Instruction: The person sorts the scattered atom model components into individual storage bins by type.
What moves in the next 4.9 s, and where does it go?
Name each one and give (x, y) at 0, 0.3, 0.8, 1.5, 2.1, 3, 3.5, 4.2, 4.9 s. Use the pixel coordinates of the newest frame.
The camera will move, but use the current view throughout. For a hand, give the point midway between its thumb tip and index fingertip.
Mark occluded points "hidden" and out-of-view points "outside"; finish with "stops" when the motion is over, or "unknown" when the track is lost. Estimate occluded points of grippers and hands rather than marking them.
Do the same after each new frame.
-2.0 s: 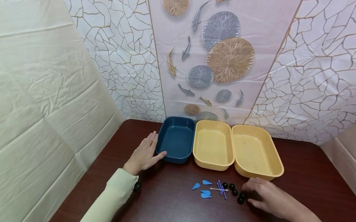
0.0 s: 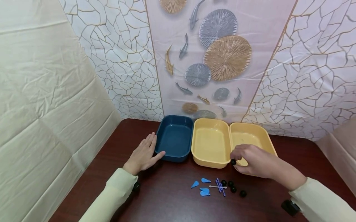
black ball: (233, 162) (222, 153) (199, 141) (180, 140) (175, 153) stops
right hand: (235, 162) (225, 154) (203, 143) (184, 142) (182, 141) (218, 145) (236, 162) (244, 187) (242, 190)

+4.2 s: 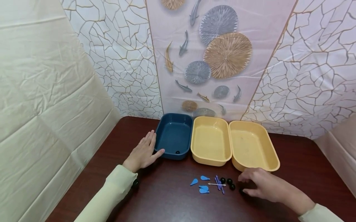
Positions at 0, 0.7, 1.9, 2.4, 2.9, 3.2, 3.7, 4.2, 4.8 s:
black ball: (242, 191) (240, 188) (220, 151) (206, 140) (193, 137) (189, 138) (185, 144) (182, 151) (182, 151)
right hand: (243, 185) (241, 187) (223, 153) (208, 142) (195, 139) (191, 139) (184, 140) (198, 139) (219, 150)

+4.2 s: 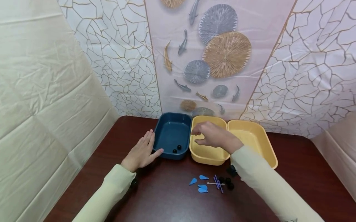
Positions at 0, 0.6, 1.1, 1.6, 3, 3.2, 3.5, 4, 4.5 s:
black ball: (230, 186) (230, 186) (230, 186) (230, 186) (232, 180) (230, 172) (223, 160) (210, 143) (198, 133)
right hand: (197, 138) (218, 149) (232, 165) (236, 181) (233, 180) (231, 173) (225, 161) (213, 146) (200, 135)

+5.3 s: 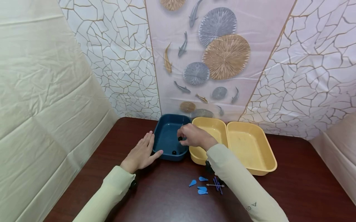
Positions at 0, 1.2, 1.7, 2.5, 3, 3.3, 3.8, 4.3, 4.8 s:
black ball: (180, 139) (182, 148) stops
black ball: (228, 183) (228, 183) (228, 183) (228, 183) (228, 182) (229, 177) (224, 162) (211, 150) (198, 144)
right hand: (183, 140) (210, 142) (223, 158) (231, 180) (231, 182) (232, 178) (227, 164) (214, 151) (200, 145)

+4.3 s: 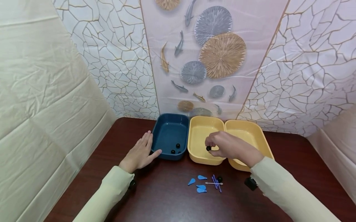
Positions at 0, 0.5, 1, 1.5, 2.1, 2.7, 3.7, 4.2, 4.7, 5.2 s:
black ball: (209, 148) (195, 142) (185, 138) (176, 141) (170, 127) stops
black ball: (220, 179) (220, 179) (220, 179) (220, 179) (220, 179) (220, 179) (220, 179) (220, 178) (217, 175) (211, 162)
right hand: (212, 150) (198, 144) (188, 141) (180, 137) (192, 135) (213, 152) (223, 177) (222, 178) (222, 174) (215, 163)

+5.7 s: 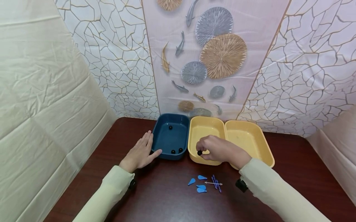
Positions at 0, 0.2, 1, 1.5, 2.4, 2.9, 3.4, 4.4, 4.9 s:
black ball: (200, 152) (195, 149) (183, 141) (168, 145) stops
light gray bond stick: (214, 183) (214, 183) (214, 183) (214, 183) (214, 183) (214, 183) (214, 183) (214, 176) (213, 161)
right hand: (203, 154) (199, 151) (187, 142) (186, 138) (214, 160) (223, 175) (223, 183) (226, 178) (226, 165)

